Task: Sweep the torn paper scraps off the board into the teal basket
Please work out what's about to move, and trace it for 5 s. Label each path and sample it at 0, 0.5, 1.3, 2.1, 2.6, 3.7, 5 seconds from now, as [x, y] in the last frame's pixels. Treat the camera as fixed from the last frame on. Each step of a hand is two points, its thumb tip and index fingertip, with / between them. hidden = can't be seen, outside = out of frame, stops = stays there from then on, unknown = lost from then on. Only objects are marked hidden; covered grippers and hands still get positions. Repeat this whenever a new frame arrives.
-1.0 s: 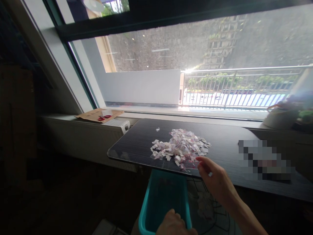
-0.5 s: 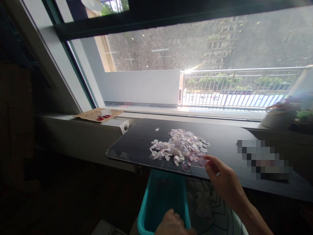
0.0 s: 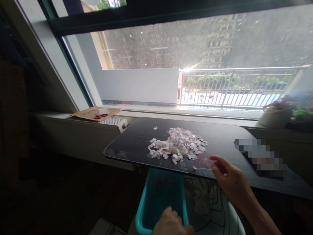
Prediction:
clear pink plastic protractor: [203, 162] [207, 166] [192, 162] [186, 164] [184, 163] [195, 158] [209, 166]
left hand: outside outside outside outside outside outside [185, 234]/[184, 233]
right hand: [212, 164]/[209, 158] [216, 168]/[212, 162] [201, 165]/[197, 159] [195, 165]/[191, 160] [194, 166]/[189, 161] [203, 161]/[199, 156] [219, 167]/[214, 161]

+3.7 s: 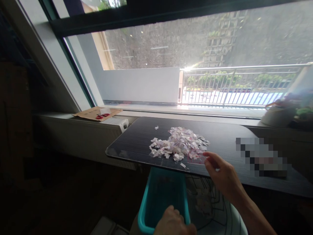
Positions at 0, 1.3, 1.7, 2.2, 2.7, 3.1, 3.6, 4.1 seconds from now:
clear pink plastic protractor: [197, 157] [210, 165] [211, 164] [197, 166] [186, 165] [184, 165] [188, 166] [182, 169]
right hand: [204, 161]/[200, 156] [221, 167]/[216, 161] [221, 168]/[216, 162] [206, 171]/[203, 168] [197, 166]/[193, 164] [195, 166]/[190, 165] [199, 170]/[196, 168] [194, 171]/[190, 170]

